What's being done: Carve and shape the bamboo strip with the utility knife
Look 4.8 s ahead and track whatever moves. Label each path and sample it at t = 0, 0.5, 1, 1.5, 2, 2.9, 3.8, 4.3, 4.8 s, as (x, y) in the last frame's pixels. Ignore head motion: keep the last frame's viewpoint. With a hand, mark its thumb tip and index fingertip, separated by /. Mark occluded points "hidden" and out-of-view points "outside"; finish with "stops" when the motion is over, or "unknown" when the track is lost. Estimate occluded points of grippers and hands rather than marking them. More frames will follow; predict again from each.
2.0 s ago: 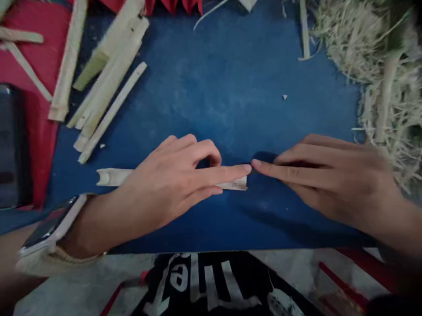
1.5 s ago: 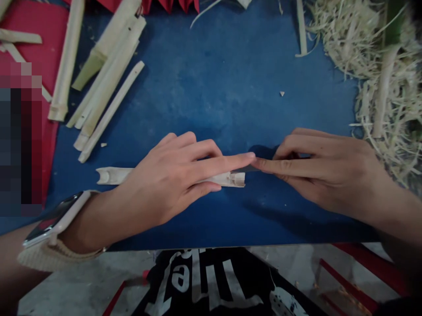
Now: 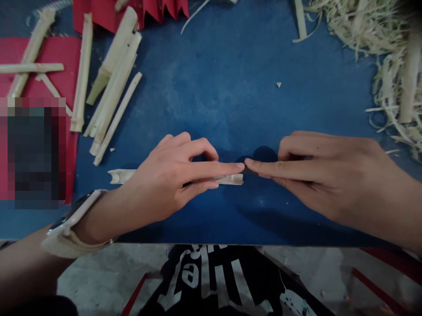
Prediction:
red-handled utility knife: (287, 165) (286, 172) (288, 172) (290, 171) (291, 168) (288, 169) (287, 170) (286, 169) (286, 176)
left hand: (213, 172)/(242, 166) (212, 175)/(240, 166) (215, 175)/(244, 168) (215, 175)/(245, 159) (218, 177)/(247, 157) (217, 176)/(247, 160) (217, 172)/(244, 167) (215, 172)/(241, 165) (216, 177)/(233, 169)
right hand: (271, 165)/(243, 167) (264, 167)/(241, 173) (270, 169)/(245, 172) (282, 165)/(248, 166) (277, 164)/(247, 166) (272, 166)/(242, 167) (277, 163)/(242, 166) (260, 164)/(235, 174) (285, 180)/(266, 184)

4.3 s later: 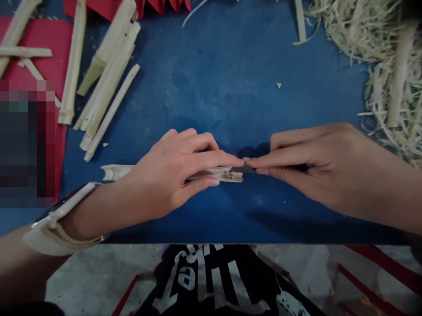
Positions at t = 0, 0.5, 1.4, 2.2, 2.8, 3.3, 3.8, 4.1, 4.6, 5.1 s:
red-handled utility knife: (285, 168) (284, 176) (291, 183) (290, 186) (287, 186) (286, 181) (285, 176) (294, 169) (293, 167) (290, 167)
left hand: (214, 171)/(240, 164) (215, 176)/(232, 168) (215, 175)/(231, 171) (217, 172)/(229, 172) (213, 171)/(238, 173) (208, 170)/(234, 182) (216, 172)/(228, 172) (215, 173)/(228, 172) (213, 172)/(227, 175) (215, 172)/(226, 179)
right hand: (260, 162)/(234, 172) (282, 180)/(264, 183) (286, 200)/(252, 192) (279, 202)/(252, 192) (269, 194)/(259, 201) unknown

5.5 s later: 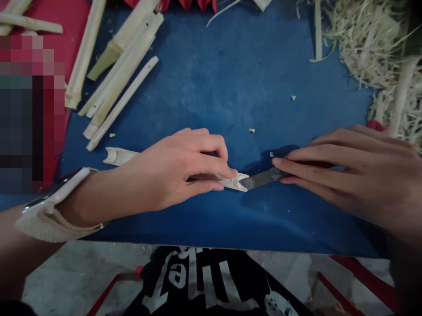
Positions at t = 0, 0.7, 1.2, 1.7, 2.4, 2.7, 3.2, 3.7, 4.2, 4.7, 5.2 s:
red-handled utility knife: (291, 171) (297, 180) (303, 177) (294, 182) (292, 185) (295, 182) (291, 179) (290, 176) (289, 174) (290, 174) (290, 169)
left hand: (222, 177)/(233, 183) (221, 174)/(232, 183) (220, 176)/(234, 182) (221, 178)/(232, 183) (220, 178)/(232, 183) (220, 178)/(232, 183) (221, 177)/(232, 182) (222, 178)/(233, 181) (222, 177)/(232, 179) (222, 179)/(256, 172) (223, 169)/(248, 172)
right hand: (292, 170)/(270, 167) (308, 208)/(287, 194) (300, 179)/(280, 169) (290, 207)/(276, 185) (292, 198)/(262, 178) (289, 211)/(271, 187) (294, 180)/(265, 169) (307, 176)/(271, 169) (299, 173)/(256, 167) (296, 169)/(257, 165) (292, 168)/(259, 165)

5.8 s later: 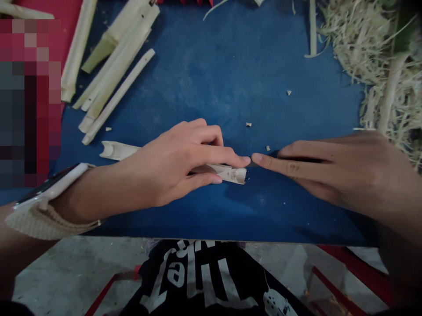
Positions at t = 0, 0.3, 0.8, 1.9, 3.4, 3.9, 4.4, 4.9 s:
red-handled utility knife: (285, 163) (285, 164) (285, 165) (283, 169) (282, 168) (282, 170) (280, 176) (281, 174)
right hand: (293, 156)/(249, 155) (292, 160)/(250, 156) (294, 160)/(247, 161) (291, 169)/(253, 162) (284, 167)/(253, 161) (286, 171)/(253, 161) (286, 177)/(249, 165) (281, 171)/(251, 161)

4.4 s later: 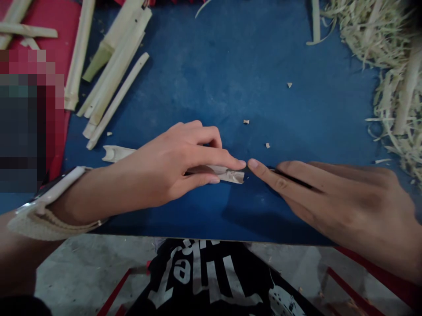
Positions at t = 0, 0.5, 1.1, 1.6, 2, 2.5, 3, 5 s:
pale split bamboo strip: (173, 165) (174, 164) (174, 164) (173, 164) (174, 164) (174, 164) (174, 164) (133, 128)
red-handled utility knife: (282, 175) (282, 172) (285, 167) (284, 167) (284, 167) (284, 168) (284, 168) (310, 159)
left hand: (214, 168)/(237, 168) (217, 167)/(239, 168) (216, 166)/(240, 165) (215, 167)/(247, 164) (216, 168)/(245, 164) (219, 163)/(243, 168) (219, 166)/(241, 169) (198, 129)/(216, 127)
right hand: (290, 175)/(248, 163) (284, 169)/(249, 160) (282, 167)/(255, 163) (281, 164)/(254, 164) (273, 164)/(255, 170) (276, 165)/(254, 167) (267, 167)/(257, 174) (296, 205)/(297, 174)

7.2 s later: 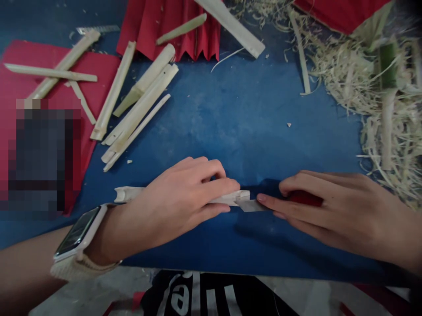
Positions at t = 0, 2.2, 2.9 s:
pale split bamboo strip: (183, 196) (177, 210) (176, 215)
red-handled utility knife: (290, 201) hidden (281, 222)
left hand: (230, 198)/(233, 192) (241, 217)/(232, 214) (223, 210)/(241, 211)

